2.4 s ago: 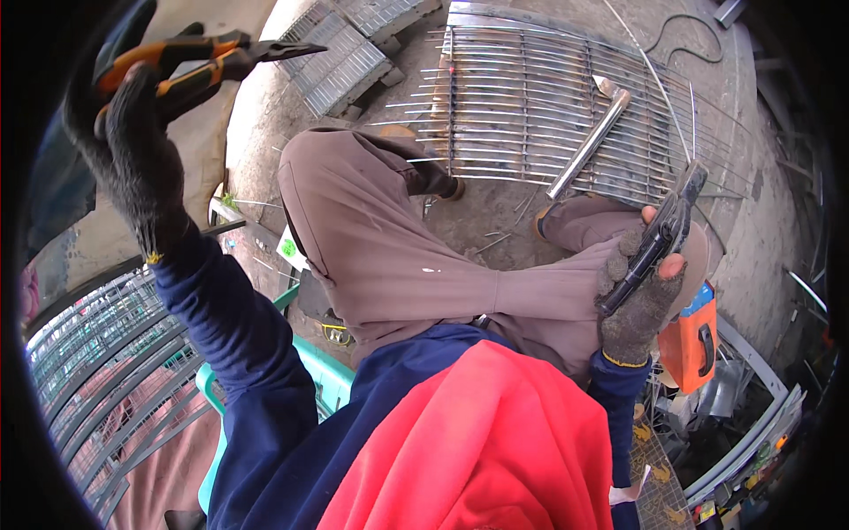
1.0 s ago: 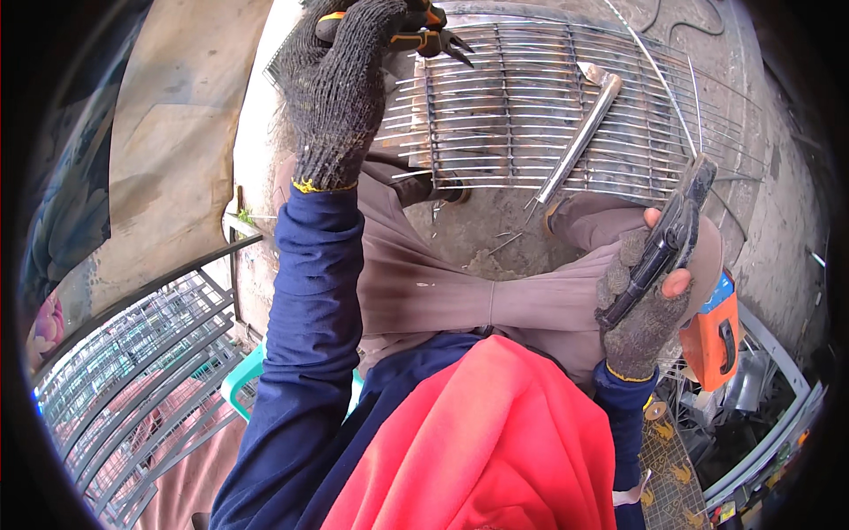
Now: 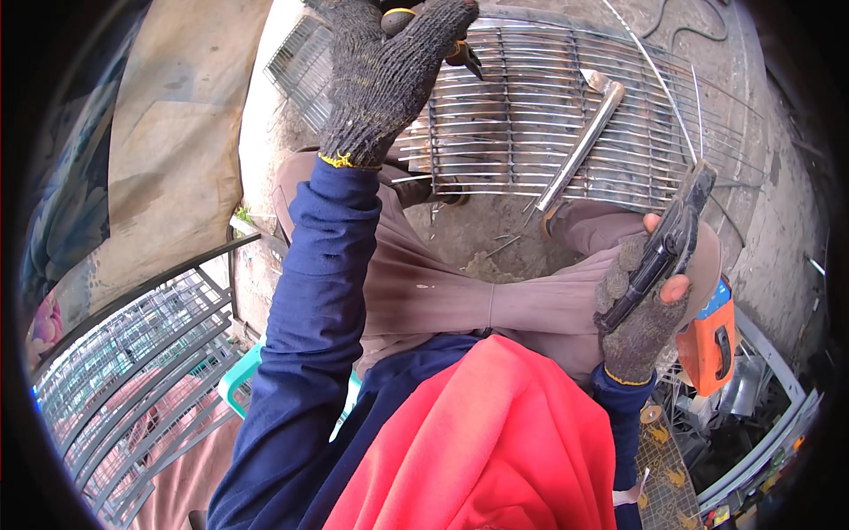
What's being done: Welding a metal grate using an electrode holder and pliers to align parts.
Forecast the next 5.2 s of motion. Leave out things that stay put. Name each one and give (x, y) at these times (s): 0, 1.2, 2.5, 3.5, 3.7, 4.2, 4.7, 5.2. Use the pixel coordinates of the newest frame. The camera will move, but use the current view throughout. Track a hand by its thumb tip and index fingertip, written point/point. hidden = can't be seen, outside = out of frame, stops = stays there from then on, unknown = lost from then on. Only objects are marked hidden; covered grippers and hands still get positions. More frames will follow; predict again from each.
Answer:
orange and black pliers: (448, 48) (451, 44) (454, 35) (451, 37) (450, 36) (453, 37) (412, 11) (412, 10)
left hand: (455, 4)/outside outside outside outside outside outside outside (399, 55)/(433, 26)

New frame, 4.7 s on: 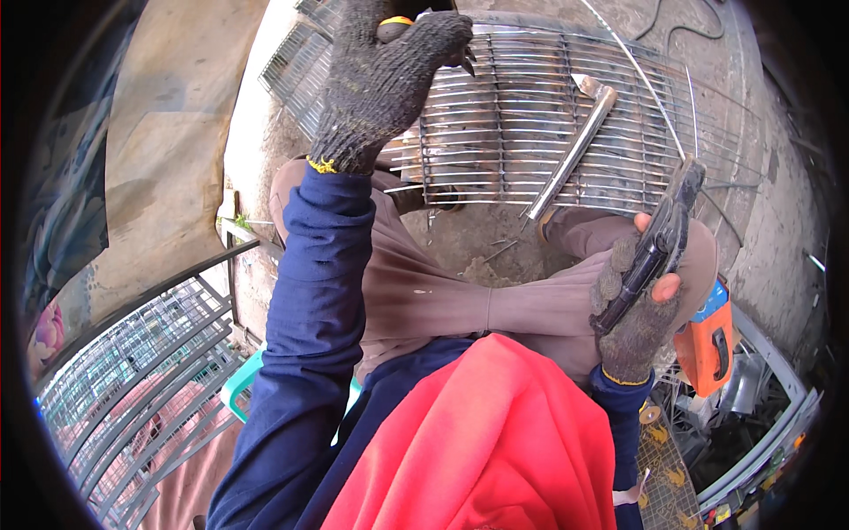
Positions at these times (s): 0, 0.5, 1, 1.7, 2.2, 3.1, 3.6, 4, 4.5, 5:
orange and black pliers: (405, 24) (405, 21) (304, 113) (309, 143) (313, 132) (325, 129) (325, 127) (327, 127) (333, 128) (336, 130)
black electrode holder with welding rod: (658, 245) (660, 243) (660, 243) (652, 234) (649, 231) (608, 231) (589, 234) (588, 235) (596, 235) (588, 233)
left hand: (463, 4)/outside (393, 66)/(426, 37) (277, 116)/(250, 74) (289, 148)/(270, 113) (287, 133)/(276, 104) (308, 135)/(296, 103) (308, 127)/(292, 100) (310, 128)/(294, 102) (323, 146)/(305, 109) (320, 162)/(316, 129)
right hand: (671, 288)/(645, 230) (675, 287)/(643, 228) (661, 282)/(664, 220) (672, 272)/(641, 217) (664, 262)/(644, 210) (567, 299)/(599, 235) (548, 291)/(587, 236) (549, 301)/(585, 236) (552, 294)/(591, 234) (552, 302)/(582, 236)

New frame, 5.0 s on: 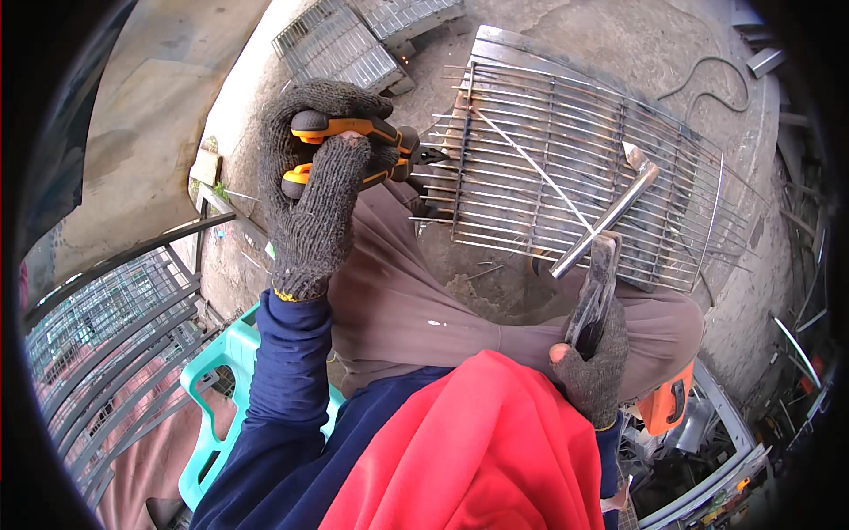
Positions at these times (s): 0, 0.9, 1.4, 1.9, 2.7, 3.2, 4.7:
orange and black pliers: (377, 142) (377, 143) (375, 143) (377, 142) (374, 143) (413, 53) (491, 46)
black electrode holder with welding rod: (594, 295) (593, 296) (599, 296) (594, 295) (634, 297) (647, 307) (651, 304)
left hand: (347, 173)/(356, 137) (346, 177)/(347, 139) (349, 179)/(350, 140) (353, 143)/(350, 112) (349, 172)/(344, 145) (397, 135)/(407, 109) (516, 87)/(538, 23)
right hand: (551, 353)/(587, 295) (546, 353)/(591, 293) (549, 354)/(593, 293) (547, 351)/(590, 291) (606, 352)/(616, 289) (635, 355)/(632, 291) (650, 356)/(629, 287)

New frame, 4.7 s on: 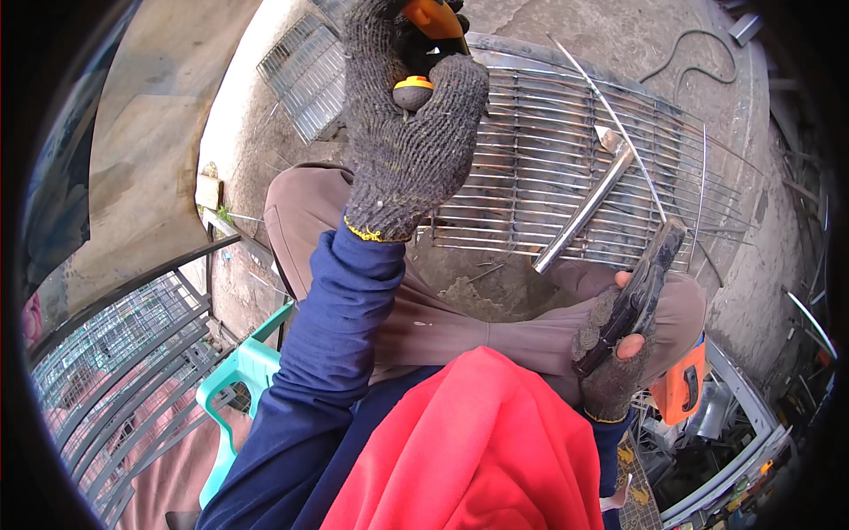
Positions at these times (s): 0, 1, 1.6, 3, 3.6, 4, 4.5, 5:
orange and black pliers: (424, 53) (432, 55) (415, 56) (410, 40) (428, 42) (421, 69) (327, 159) (394, 61)
black electrode holder with welding rod: (641, 291) (640, 292) (639, 290) (638, 289) (638, 290) (634, 288) (622, 281) (628, 281)
left hand: (459, 88)/(463, 21) (451, 82)/(425, 17) (455, 78)/(413, 21) (444, 74)/(414, 6) (470, 79)/(469, 23) (390, 92)/(400, 44) (295, 169)/(258, 86) (396, 114)/(393, 62)
right hand: (639, 347)/(620, 276) (636, 352)/(621, 279) (631, 345)/(627, 276) (634, 353)/(621, 277) (632, 350)/(620, 279) (624, 345)/(619, 277) (596, 344)/(608, 274) (607, 341)/(614, 272)

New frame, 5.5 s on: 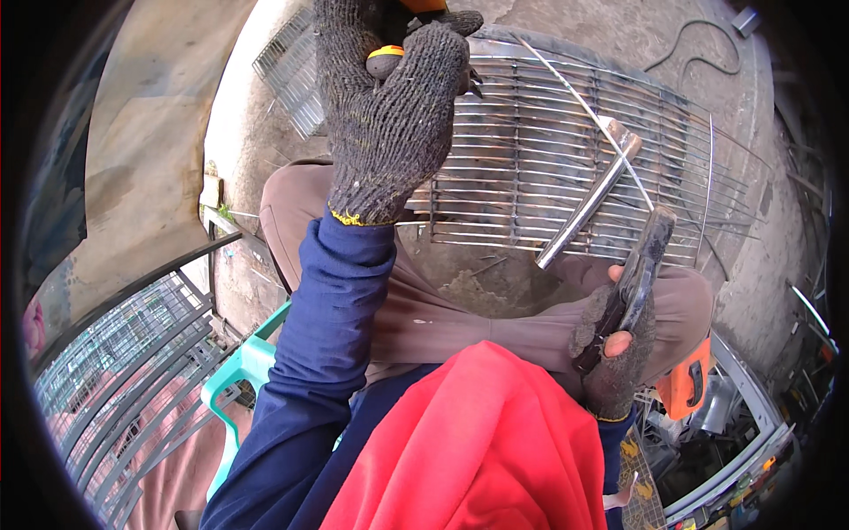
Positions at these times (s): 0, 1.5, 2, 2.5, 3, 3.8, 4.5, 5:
orange and black pliers: (405, 33) (314, 120) (329, 145) (326, 141) (336, 148) (328, 145) stops
black electrode holder with welding rod: (638, 278) (628, 273) (625, 277) (623, 274) (622, 272) (584, 265) stops
left hand: (465, 67)/(434, 2) (273, 132)/(228, 57) (289, 142)/(268, 91) (292, 136)/(269, 86) (304, 144)/(278, 112) (309, 135)/(287, 97) (304, 141)/(298, 95) (300, 128)/(278, 96)
right hand: (618, 344)/(618, 268) (604, 343)/(612, 266) (600, 344)/(610, 269) unknown

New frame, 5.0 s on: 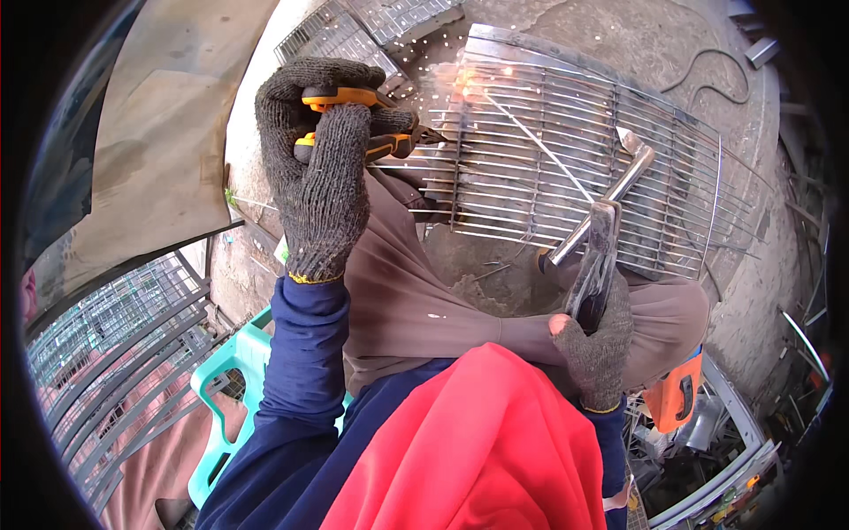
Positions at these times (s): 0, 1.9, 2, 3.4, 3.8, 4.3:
orange and black pliers: (371, 126) (360, 125) (361, 125) (453, 35) (463, 28) (446, 45)
black electrode holder with welding rod: (596, 266) (597, 263) (597, 264) (646, 276) (644, 273) (638, 271)
left hand: (351, 107)/(332, 73) (341, 115)/(321, 86) (343, 117)/(321, 89) (451, 61)/(479, 48) (517, 41)/outside (427, 30)/outside
right hand: (549, 321)/(590, 262) (548, 320)/(593, 262) (548, 320)/(594, 263) (644, 319)/(628, 267) (639, 319)/(625, 265) (623, 310)/(621, 267)

